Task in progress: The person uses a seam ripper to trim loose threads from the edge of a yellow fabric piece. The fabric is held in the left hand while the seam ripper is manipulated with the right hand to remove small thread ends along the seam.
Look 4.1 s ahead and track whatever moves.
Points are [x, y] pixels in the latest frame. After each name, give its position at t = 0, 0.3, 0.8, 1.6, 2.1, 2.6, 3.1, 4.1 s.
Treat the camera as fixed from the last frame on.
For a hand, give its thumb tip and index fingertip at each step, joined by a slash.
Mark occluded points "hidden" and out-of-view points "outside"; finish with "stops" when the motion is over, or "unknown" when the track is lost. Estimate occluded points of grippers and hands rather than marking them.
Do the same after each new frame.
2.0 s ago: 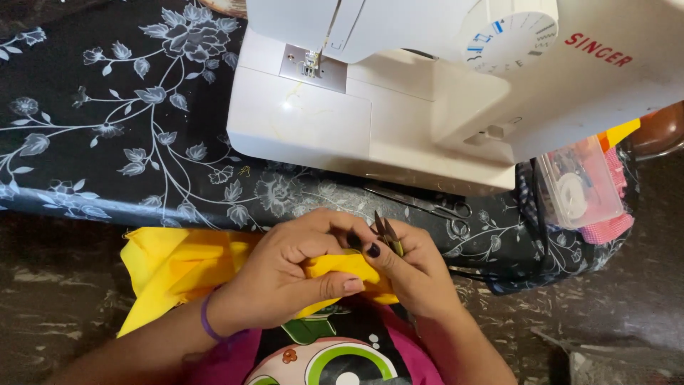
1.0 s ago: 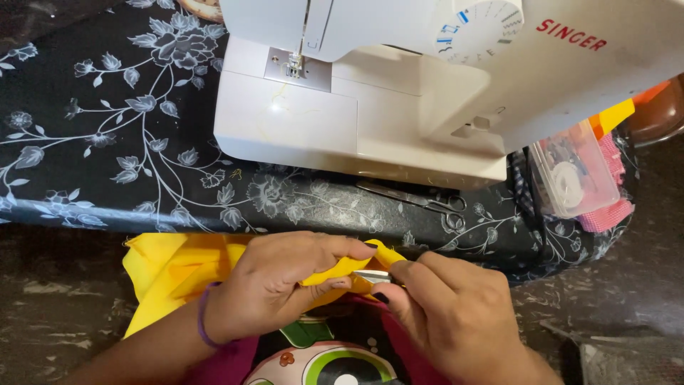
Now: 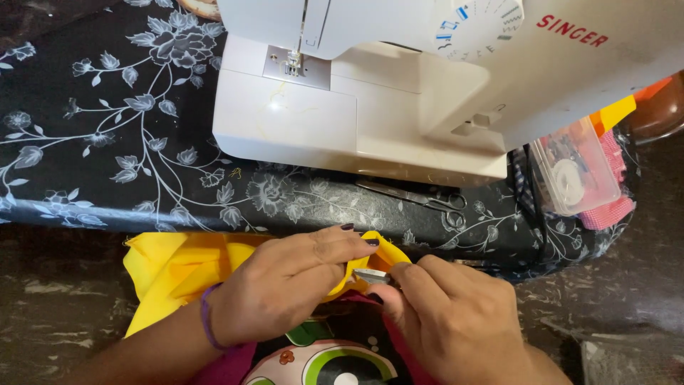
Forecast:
yellow fabric piece: [224, 257] [224, 257] [223, 257] [228, 258] [230, 258] [214, 262] [206, 263] [208, 262]
left hand: [341, 276]/[340, 280] [346, 277]/[350, 271] [346, 280]/[344, 274] [344, 276]/[345, 277] [342, 284]/[347, 283] [337, 266]/[330, 264] [341, 260]/[351, 259] [346, 270]/[357, 266]
right hand: [377, 285]/[392, 276] [372, 284]/[393, 278] [371, 283]/[395, 290] [374, 284]/[393, 283] [383, 282]/[396, 279] [392, 279]/[384, 286] [387, 279]/[380, 289] [377, 274]/[377, 283]

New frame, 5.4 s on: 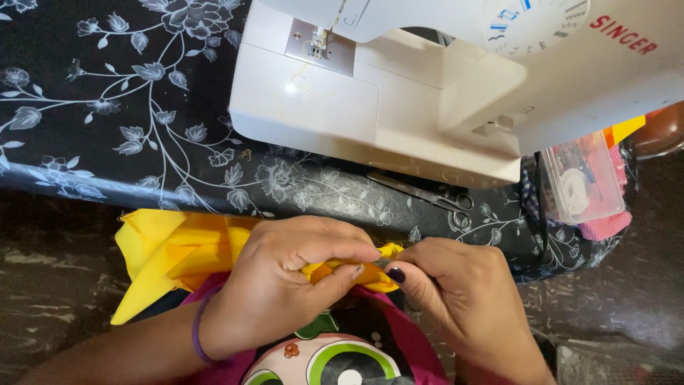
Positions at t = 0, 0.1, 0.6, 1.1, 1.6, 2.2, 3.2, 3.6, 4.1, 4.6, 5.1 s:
yellow fabric piece: [222, 244] [222, 244] [219, 245] [219, 245] [219, 244] [219, 244] [220, 245] [220, 244] [216, 246] [216, 243] [298, 264]
small metal thread snips: [386, 265] [386, 265] [384, 263] [384, 263] [385, 263] [385, 261] [386, 262] [383, 260] [420, 270] [411, 253] [466, 241]
left hand: [362, 260]/[378, 258] [360, 258]/[379, 258] [359, 258]/[378, 256] [360, 257]/[381, 256] [361, 256]/[379, 254] [364, 257]/[381, 253] [365, 256]/[384, 251] [364, 255]/[384, 252] [361, 259]/[373, 244] [354, 247]/[366, 229] [331, 246]/[337, 242]
right hand: [395, 271]/[390, 271] [394, 270]/[392, 270] [395, 270]/[393, 270] [393, 267]/[392, 269] [393, 269]/[396, 273] [395, 266]/[393, 269] [397, 269]/[397, 272] [391, 266]/[393, 268] [388, 297]/[401, 267] [388, 254]/[383, 254] [437, 249]/[428, 249]

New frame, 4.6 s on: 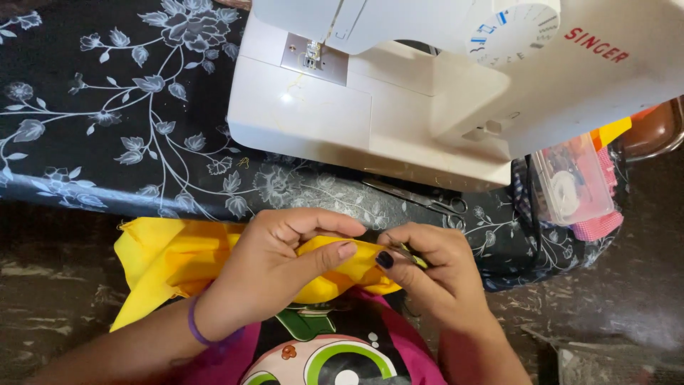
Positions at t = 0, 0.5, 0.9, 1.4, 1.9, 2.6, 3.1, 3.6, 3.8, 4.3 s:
yellow fabric piece: [218, 248] [297, 267] [296, 275] [299, 273] [298, 225] [222, 233] [221, 233] [229, 226] [226, 232] [223, 235]
small metal thread snips: [406, 255] [459, 243] [525, 254] [436, 244] [417, 233] [421, 254] [425, 251] [407, 281] [387, 300] [391, 277]
left hand: [352, 250]/[362, 232] [329, 250]/[335, 246] [287, 247]/[292, 245] [291, 222]/[299, 223] [327, 250]/[333, 188] [363, 239]/[365, 237] [361, 242]/[369, 240] [367, 263]/[368, 229] [360, 258]/[375, 227] [353, 248]/[361, 215]
right hand: [385, 257]/[380, 256] [431, 250]/[424, 252] [494, 255]/[483, 247] [412, 251]/[413, 245] [397, 229]/[388, 226] [392, 241]/[391, 244] [386, 254]/[389, 226] [387, 236]/[395, 247] [378, 251]/[385, 264] [389, 266]/[378, 265]

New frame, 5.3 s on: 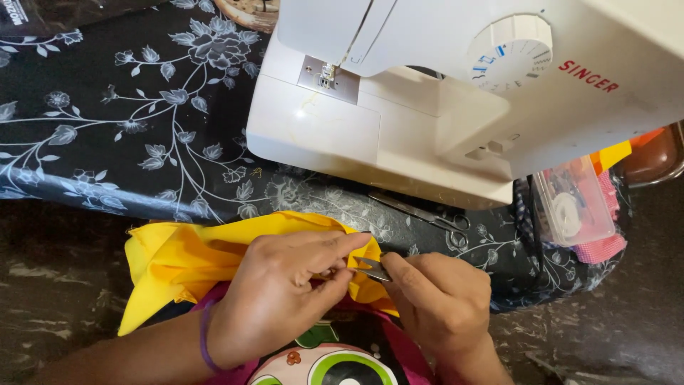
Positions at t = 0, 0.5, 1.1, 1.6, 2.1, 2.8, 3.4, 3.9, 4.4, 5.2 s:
left hand: [349, 265]/[372, 235] [348, 267]/[374, 241] [358, 272]/[380, 251] [359, 270]/[379, 243] [356, 269]/[383, 245] [351, 266]/[381, 242] [351, 267]/[384, 237] stops
right hand: [388, 274]/[387, 260] [384, 273]/[381, 262] [392, 277]/[373, 269] [388, 284]/[388, 266] [381, 286]/[383, 267] [384, 283]/[384, 265] [395, 279]/[392, 265] [384, 279]/[383, 259] [390, 273]/[390, 258] [386, 276]/[392, 256]

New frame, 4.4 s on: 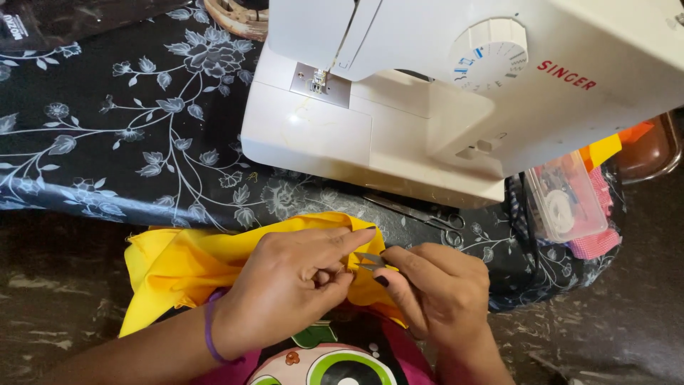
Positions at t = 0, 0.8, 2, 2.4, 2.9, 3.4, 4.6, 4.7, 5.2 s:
yellow fabric piece: [230, 253] [230, 254] [229, 254] [229, 257] [230, 255] [230, 256] [227, 252] [226, 252] [310, 267]
small metal thread snips: [378, 262] [378, 264] [374, 265] [376, 282] [379, 264] [374, 273] [365, 274] [364, 280] [418, 264]
left hand: [348, 266]/[376, 232] [348, 268]/[378, 234] [346, 270]/[377, 236] [346, 282]/[382, 241] [345, 268]/[380, 238] [342, 272]/[380, 236] [341, 264]/[360, 213] [351, 254]/[360, 216] [352, 267]/[353, 217]
right hand: [382, 271]/[382, 256] [378, 274]/[385, 255] [377, 275]/[378, 260] [380, 289]/[373, 276] [383, 273]/[387, 258] [379, 282]/[380, 266] [341, 279]/[361, 263] [353, 272]/[359, 271] [398, 275]/[386, 275]

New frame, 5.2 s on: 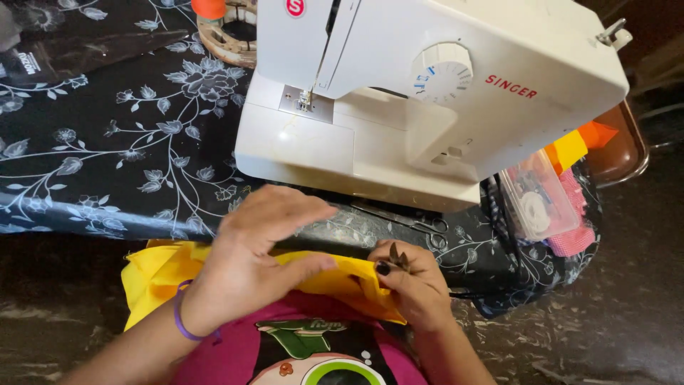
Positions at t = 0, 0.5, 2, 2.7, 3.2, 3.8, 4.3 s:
yellow fabric piece: [299, 267] [217, 274] [207, 270] stops
small metal thread snips: [399, 260] [388, 283] [369, 272] [379, 289] [365, 263] [358, 260] [379, 266]
left hand: [336, 261]/[334, 214] [347, 264]/[342, 277] [330, 258]/[340, 255] [330, 257]/[341, 256] [329, 252]/[341, 261] [326, 246]/[340, 257] [337, 260]/[352, 264]
right hand: [380, 270]/[371, 273] [359, 272]/[357, 258] [364, 270]/[363, 255] [364, 294]/[359, 289] [361, 281]/[368, 257] [351, 274]/[366, 263] [366, 260]/[345, 250]

